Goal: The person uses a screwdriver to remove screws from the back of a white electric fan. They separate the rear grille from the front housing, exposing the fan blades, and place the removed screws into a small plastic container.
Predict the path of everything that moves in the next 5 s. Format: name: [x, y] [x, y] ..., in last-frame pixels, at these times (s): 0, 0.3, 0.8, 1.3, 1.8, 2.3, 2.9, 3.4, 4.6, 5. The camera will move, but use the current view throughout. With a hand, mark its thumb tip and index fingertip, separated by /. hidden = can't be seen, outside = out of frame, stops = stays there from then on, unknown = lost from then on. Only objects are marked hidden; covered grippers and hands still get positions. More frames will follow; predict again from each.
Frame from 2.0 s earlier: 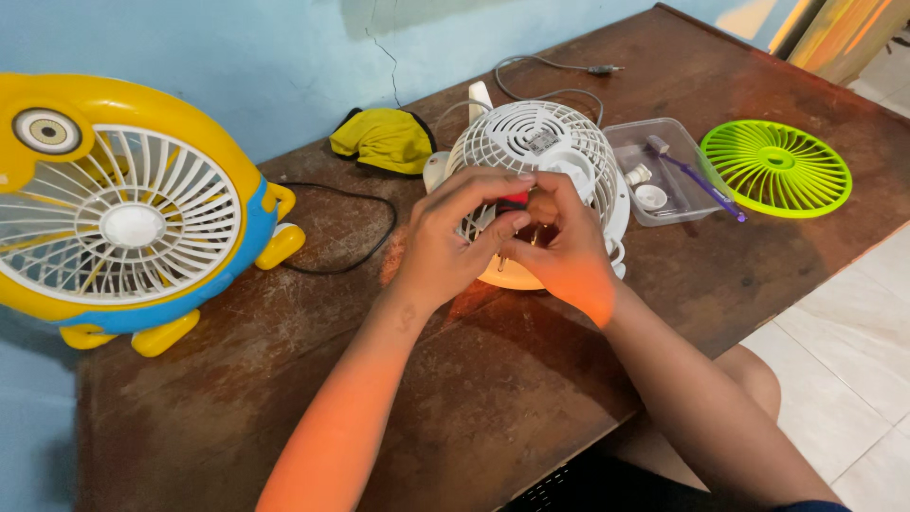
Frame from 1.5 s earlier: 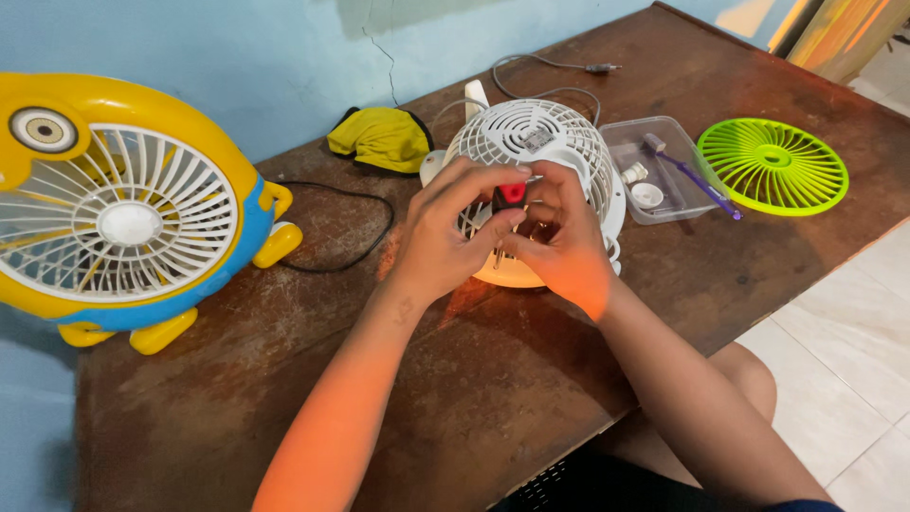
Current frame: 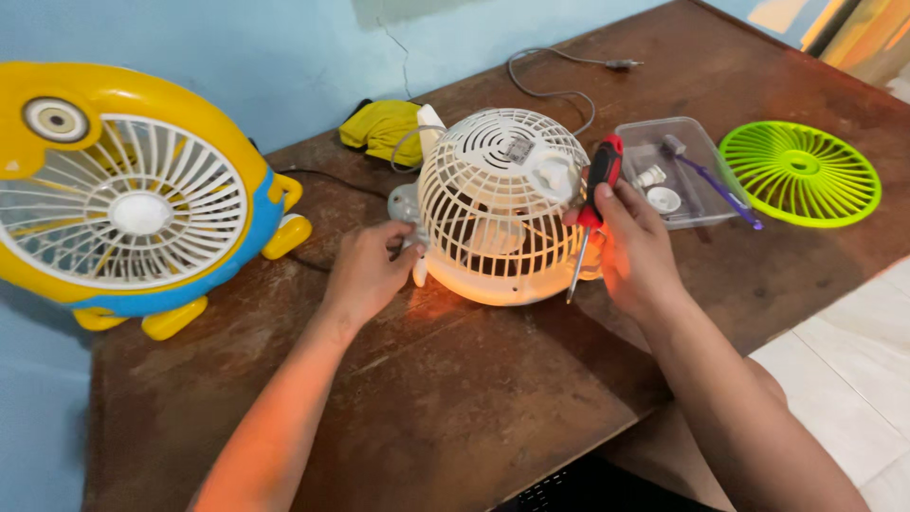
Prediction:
white electric fan: [505, 203] [486, 214] [491, 198] [495, 192] stops
red and black screwdriver: [594, 203] [587, 185] [501, 188] [489, 216] [497, 219] [495, 219] [487, 219] [487, 224] [491, 221] [497, 219]
left hand: [420, 246]/[413, 229] [417, 278]/[411, 267] [471, 281]/[455, 265] [466, 274]/[457, 256] [479, 223]/[491, 173] [496, 232]/[494, 179] [500, 221]/[489, 182] [498, 228]/[494, 183] [485, 215]/[488, 186] [499, 226]/[492, 190]
right hand: [603, 183]/[582, 172] [596, 168]/[583, 168] [494, 210]/[498, 176] [479, 241]/[489, 210] [500, 244]/[486, 218] [500, 259]/[498, 223] [497, 251]/[501, 238] [504, 259]/[504, 228] [498, 251]/[488, 236] [497, 249]/[499, 240]

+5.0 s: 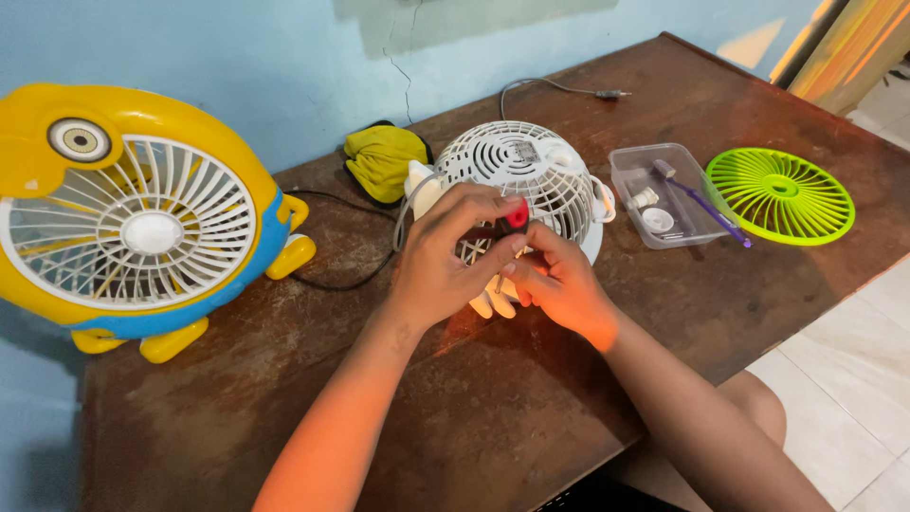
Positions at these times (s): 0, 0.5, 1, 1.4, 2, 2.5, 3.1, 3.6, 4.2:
white electric fan: [512, 199] [512, 199] [512, 199] [513, 211] [517, 227] [515, 223] [524, 252] [524, 252] [582, 236]
red and black screwdriver: [510, 235] [512, 241] [523, 241] [554, 226] [503, 232] [440, 259] [452, 271] [386, 352] [374, 398]
left hand: [517, 240]/[512, 206] [511, 248]/[522, 209] [480, 228]/[490, 190] [426, 259]/[424, 236] [476, 321]/[449, 283] [475, 324]/[451, 288] [479, 250]/[464, 175] [416, 331]/[422, 273] [488, 283]/[504, 241]
right hand: [507, 264]/[507, 255] [507, 264]/[502, 245] [511, 270]/[505, 255] [537, 238]/[518, 238] [504, 246]/[496, 236] [463, 274]/[466, 267] [466, 291]/[462, 256] [480, 330]/[470, 308] [624, 245]/[632, 212]

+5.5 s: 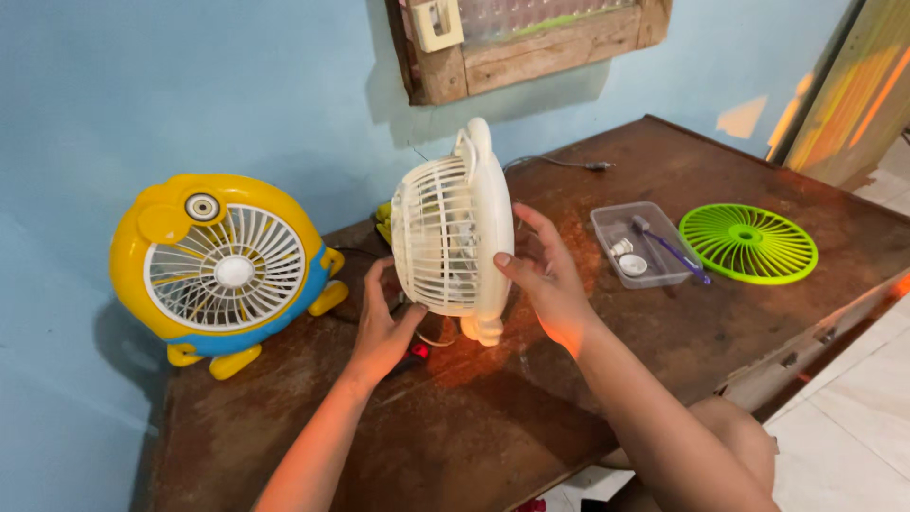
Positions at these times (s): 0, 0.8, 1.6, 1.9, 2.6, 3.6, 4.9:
white electric fan: [455, 235] [418, 240] [418, 240] [418, 234] [414, 240] [435, 234] [422, 240]
left hand: [425, 305]/[394, 255] [455, 287]/[416, 225] [448, 291]/[415, 230] [443, 286]/[411, 227] [450, 278]/[406, 247] [461, 312]/[459, 307] [465, 322]/[449, 300]
right hand: [499, 261]/[513, 207] [470, 259]/[478, 211] [470, 260]/[485, 210] [466, 252]/[477, 203] [436, 204]/[439, 201] [500, 279]/[500, 239] [475, 254]/[467, 249]

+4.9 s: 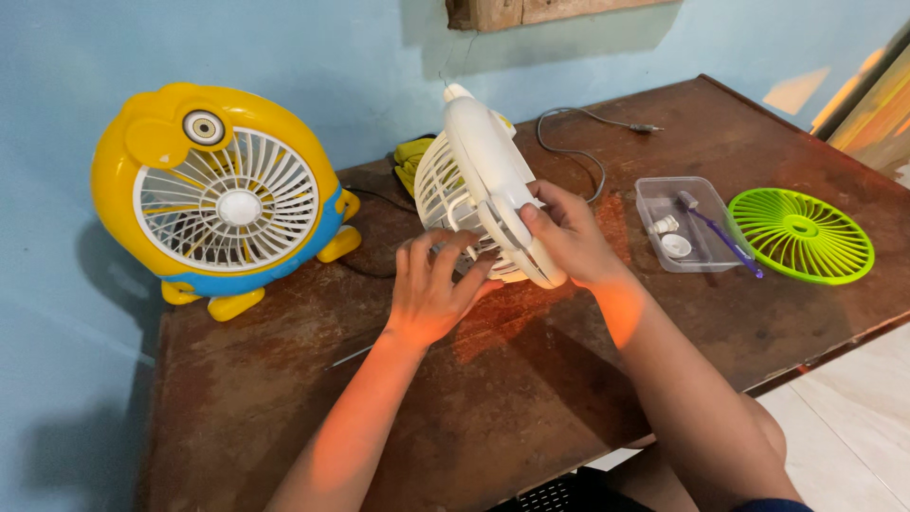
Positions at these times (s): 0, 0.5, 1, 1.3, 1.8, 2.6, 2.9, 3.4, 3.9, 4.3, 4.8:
white electric fan: [483, 192] [483, 189] [493, 183] [523, 200] [543, 186] [539, 181] [539, 184] [547, 184] [544, 182] [554, 182] [553, 185]
red and black screwdriver: [355, 354] [355, 354] [429, 320] [429, 287] [475, 178] [474, 177] [473, 182] [498, 197] [496, 204] [512, 194] [506, 204]
left hand: [498, 285]/[485, 259] [469, 276]/[465, 249] [438, 347]/[447, 302] [433, 300]/[441, 267] [428, 176]/[383, 150] [420, 178]/[388, 160] [419, 181]/[391, 165] [476, 219]/[463, 188] [471, 214]/[455, 187] [474, 214]/[463, 185] [478, 234]/[465, 186]
right hand: [522, 210]/[509, 202] [498, 227]/[490, 207] [507, 208]/[501, 173] [580, 138]/[544, 143] [597, 110]/[562, 124] [599, 109]/[561, 123] [600, 110]/[562, 121] [606, 152]/[604, 120] [602, 193]/[592, 157] [611, 191]/[600, 161] [612, 192]/[600, 161]

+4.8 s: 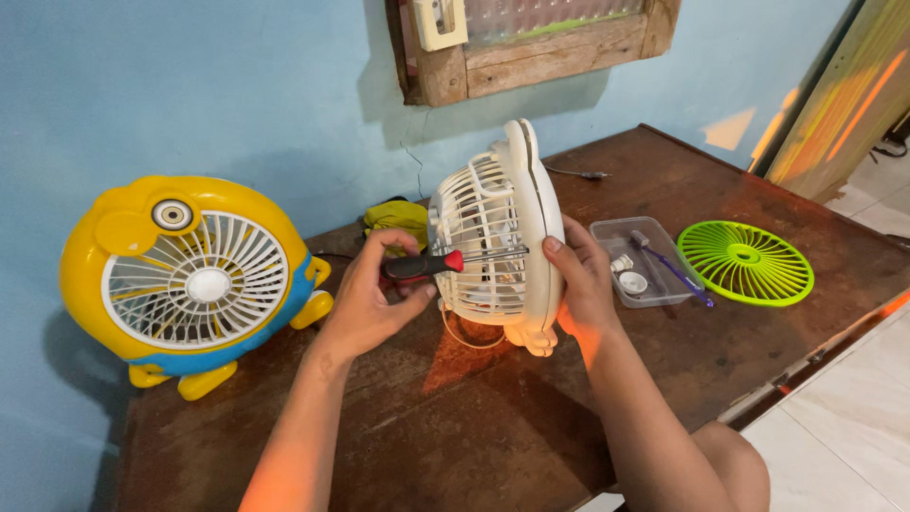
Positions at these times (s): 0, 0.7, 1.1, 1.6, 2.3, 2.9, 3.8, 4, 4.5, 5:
white electric fan: [498, 239] [492, 238] [490, 238] [491, 238] [487, 239] [482, 242] stops
red and black screwdriver: [444, 263] [434, 256] [431, 262] [431, 262] [430, 266] [428, 274] [420, 270] [425, 267] [428, 273] [422, 275]
left hand: [431, 290]/[415, 247] [410, 274]/[401, 250] [417, 284]/[401, 248] [412, 267]/[401, 247] [426, 285]/[404, 261] [431, 289]/[400, 272] [414, 274]/[405, 263] [419, 258]/[413, 258] [411, 260]/[412, 280] [417, 286]/[410, 272]
right hand: [548, 241]/[538, 214] [539, 259]/[550, 202] [536, 258]/[547, 206] [536, 256]/[548, 206] [540, 256]/[546, 207] [530, 260]/[536, 212] [521, 271]/[532, 208] [530, 270]/[543, 206] stops

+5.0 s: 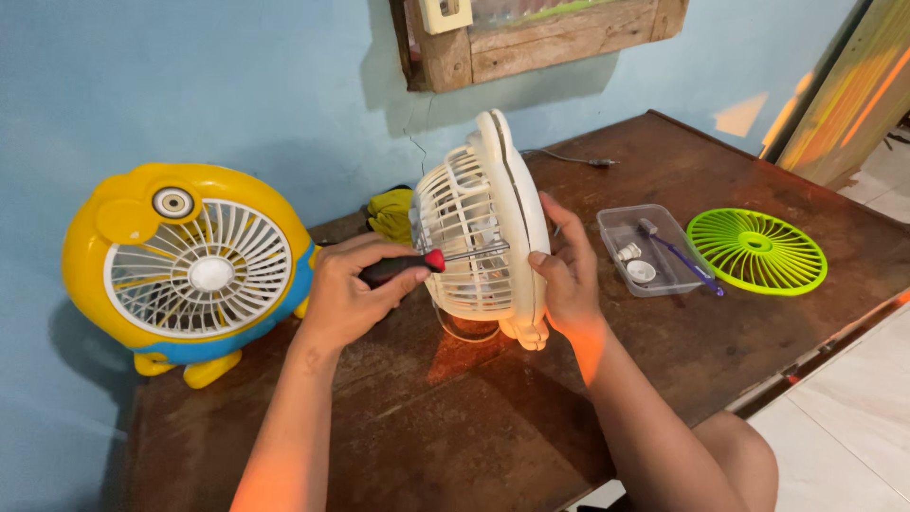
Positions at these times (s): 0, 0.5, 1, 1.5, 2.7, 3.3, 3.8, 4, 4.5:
white electric fan: [482, 232] [468, 235] stops
red and black screwdriver: [425, 263] [409, 268] [415, 270] [409, 268] [422, 263] [417, 268] [414, 272] [407, 262] [412, 267]
left hand: [421, 275]/[413, 261] [412, 284]/[396, 261] [414, 285]/[400, 263] [405, 261]/[403, 249] [432, 288]/[412, 248] [431, 295]/[410, 255] [411, 296]/[406, 262] [393, 268]/[398, 255] [405, 288]/[396, 261]
right hand: [538, 259]/[542, 200] [526, 266]/[529, 204] [522, 265]/[526, 203] [509, 259]/[519, 200] [524, 249]/[531, 195] [517, 251]/[525, 199] stops

